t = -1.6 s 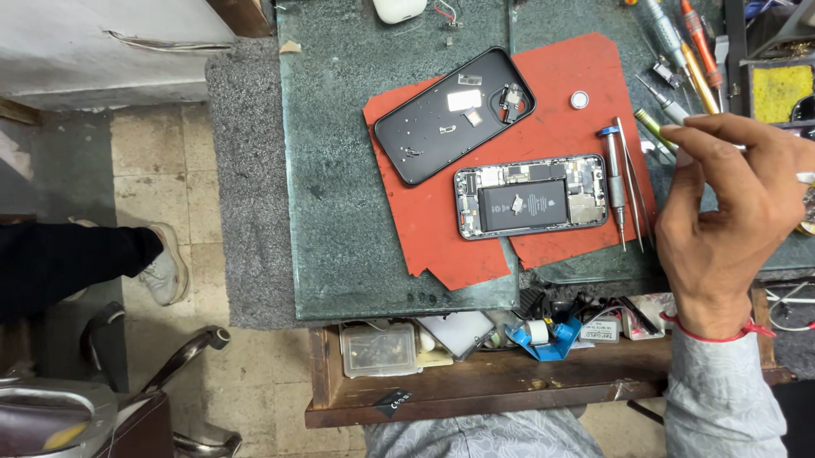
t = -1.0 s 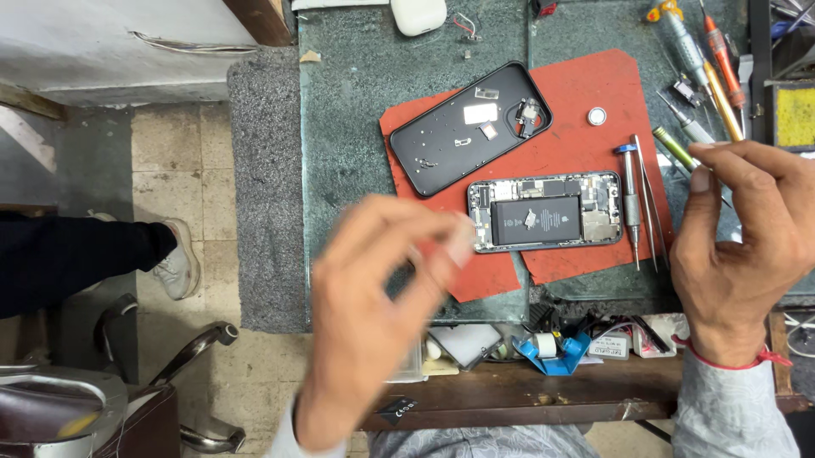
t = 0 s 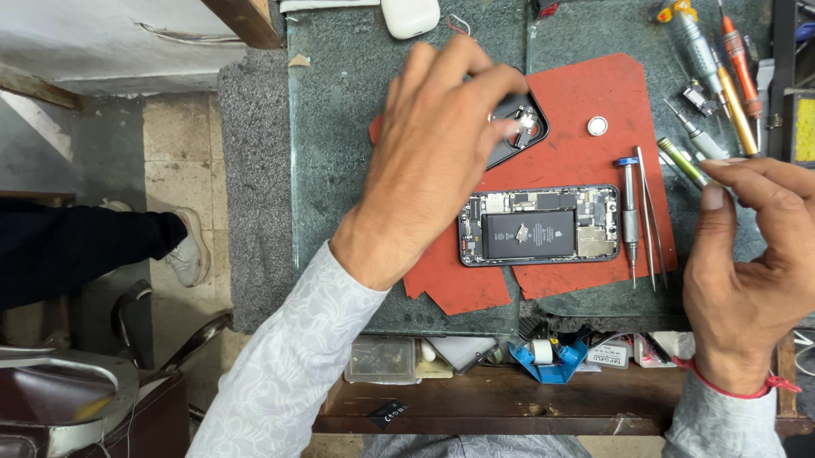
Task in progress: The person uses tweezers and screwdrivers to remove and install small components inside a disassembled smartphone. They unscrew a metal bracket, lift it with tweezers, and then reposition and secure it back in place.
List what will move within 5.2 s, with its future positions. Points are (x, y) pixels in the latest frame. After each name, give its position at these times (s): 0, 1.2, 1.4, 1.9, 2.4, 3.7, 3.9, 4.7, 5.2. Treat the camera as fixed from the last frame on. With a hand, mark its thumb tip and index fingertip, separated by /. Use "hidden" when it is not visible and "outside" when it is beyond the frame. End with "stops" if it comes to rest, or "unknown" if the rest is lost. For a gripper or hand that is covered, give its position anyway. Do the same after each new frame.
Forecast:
small metal bracket: hidden hidden hidden hidden (473, 199) (471, 223) (469, 223) (469, 244) (469, 244)
left hand: (511, 128)/(519, 91) (481, 271)/(469, 234) (480, 269)/(470, 233) (468, 258)/(461, 221) (451, 229)/(468, 212) (460, 214)/(468, 202) (464, 225)/(464, 209) (454, 265)/(447, 238) (469, 279)/(455, 244)
right hand: (721, 213)/(712, 194) (707, 230)/(708, 207) (708, 229)/(709, 206) (652, 228)/(655, 222) (498, 279)/(495, 249) (496, 281)/(488, 251) (495, 282)/(489, 250) (528, 277)/(524, 247) (643, 238)/(676, 214)

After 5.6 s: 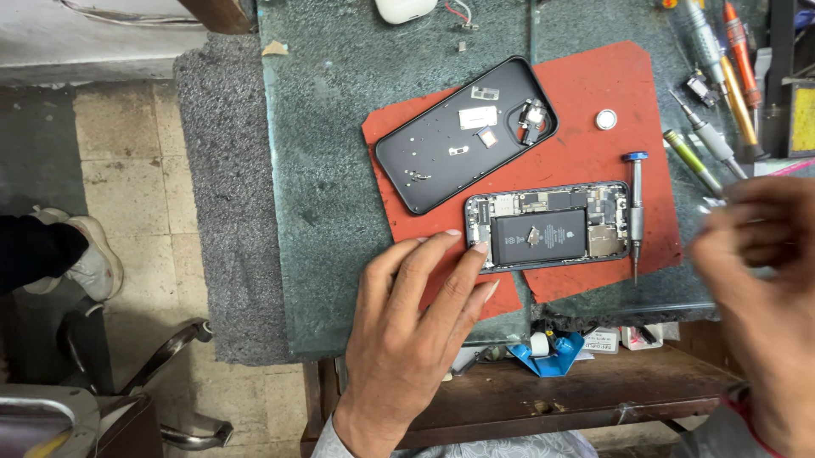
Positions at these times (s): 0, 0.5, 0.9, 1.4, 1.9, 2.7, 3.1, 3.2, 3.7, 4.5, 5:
metal tweezers: (631, 206) (593, 220) (563, 219) (555, 216) (559, 199) (515, 208) (540, 206) (540, 206) (553, 179) (522, 214) (541, 201)
right hand: (699, 214)/(717, 203) (537, 224)/(545, 206) (529, 221)/(514, 214) (522, 216)/(507, 211) (520, 211)/(507, 207) (504, 221)/(499, 210) (513, 206)/(499, 205) (514, 203)/(499, 205) (508, 199)/(503, 195) (513, 213)/(494, 209) (518, 197)/(502, 203)

